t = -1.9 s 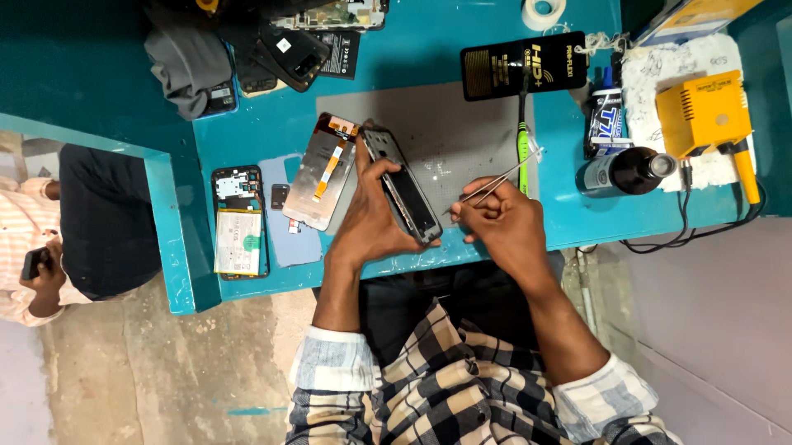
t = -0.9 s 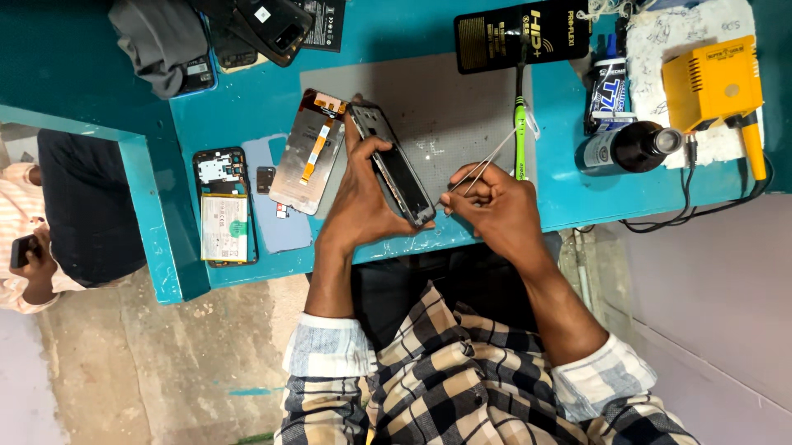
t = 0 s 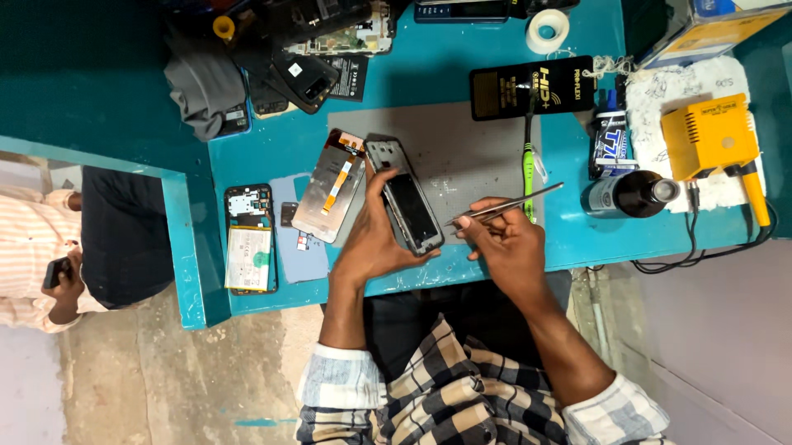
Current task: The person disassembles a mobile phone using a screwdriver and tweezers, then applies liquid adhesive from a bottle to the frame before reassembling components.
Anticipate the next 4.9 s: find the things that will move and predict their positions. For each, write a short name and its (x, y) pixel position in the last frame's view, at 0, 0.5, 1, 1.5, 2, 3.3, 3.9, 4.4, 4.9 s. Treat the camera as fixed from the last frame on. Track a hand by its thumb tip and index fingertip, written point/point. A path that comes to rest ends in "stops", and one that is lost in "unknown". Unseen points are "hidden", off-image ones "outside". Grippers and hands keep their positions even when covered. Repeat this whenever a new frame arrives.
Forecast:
grey phone frame: (405, 195) (405, 194) (406, 190) (403, 190) (398, 186) (396, 191) (393, 223) (373, 229) (379, 223)
metal tweezers: (505, 205) (503, 220) (498, 238) (496, 231) (508, 238) (470, 266) (488, 245) (477, 233) (486, 216)
left hand: (436, 255)/(390, 167) (436, 255)/(391, 169) (436, 253)/(390, 172) (437, 253)/(389, 173) (436, 246)/(383, 175) (420, 239)/(354, 177) (409, 253)/(367, 211) (393, 260)/(350, 203) (394, 255)/(349, 199)
right hand: (465, 222)/(473, 207) (468, 225)/(470, 209) (467, 227)/(469, 207) (467, 213)/(464, 194) (477, 211)/(470, 195) (436, 239)/(440, 220) (450, 236)/(452, 209) (443, 232)/(441, 215) (452, 205)/(457, 190)

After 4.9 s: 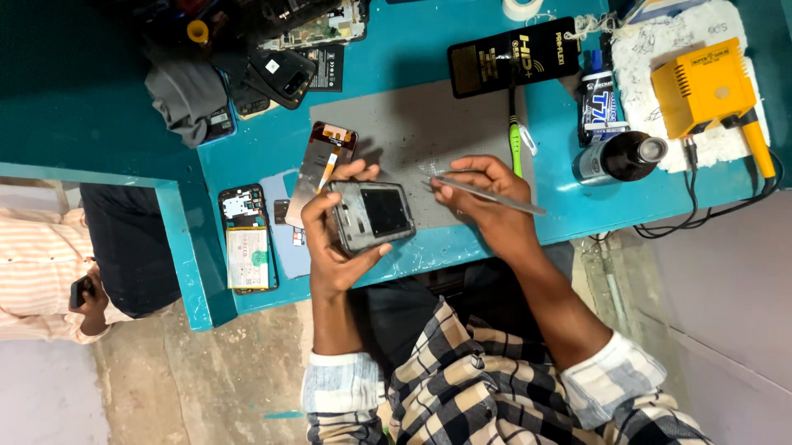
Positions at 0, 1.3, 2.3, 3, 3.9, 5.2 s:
metal tweezers: (484, 195) (444, 156) (444, 165) (442, 166) (442, 164) (440, 149)
right hand: (447, 188)/(451, 172) (410, 184)/(419, 167) stops

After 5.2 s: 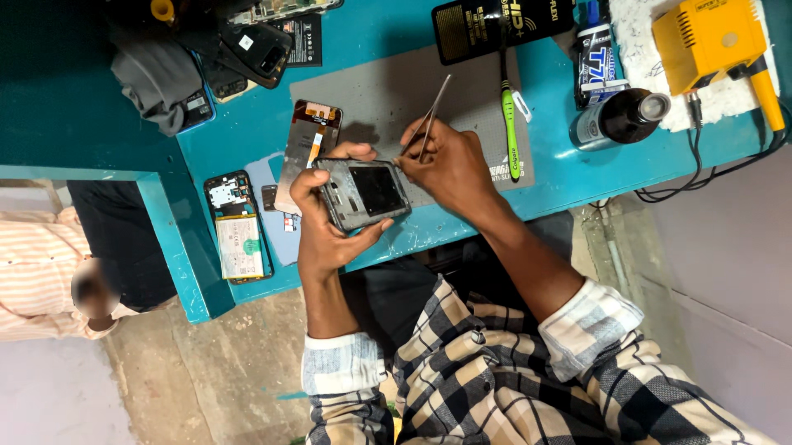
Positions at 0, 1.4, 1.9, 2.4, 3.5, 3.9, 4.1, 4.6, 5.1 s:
left hand: (395, 221)/(330, 170) (392, 221)/(326, 174) (393, 221)/(328, 174) (393, 221)/(326, 174) (394, 217)/(324, 163) (394, 215)/(325, 154) (394, 215)/(326, 154) (393, 214)/(324, 150) (393, 214)/(323, 147)

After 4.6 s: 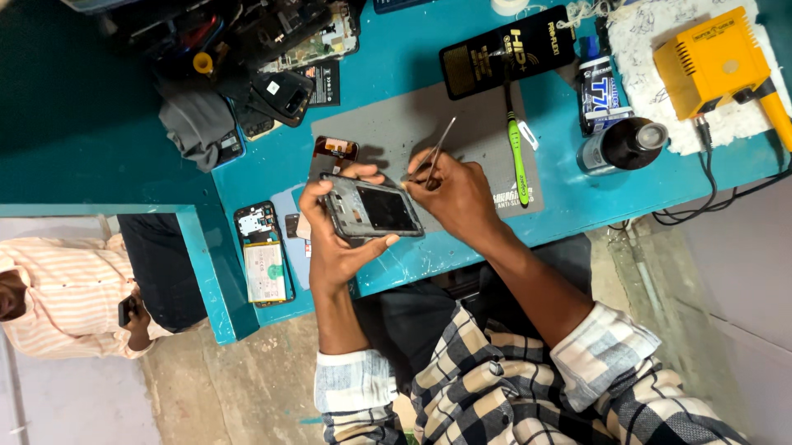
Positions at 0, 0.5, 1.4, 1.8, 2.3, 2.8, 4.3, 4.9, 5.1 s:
left hand: (400, 239)/(334, 181) (400, 238)/(334, 179) (402, 240)/(336, 183) (402, 241)/(338, 185) (401, 242)/(337, 187) (402, 243)/(340, 190) (405, 249)/(343, 206) stops

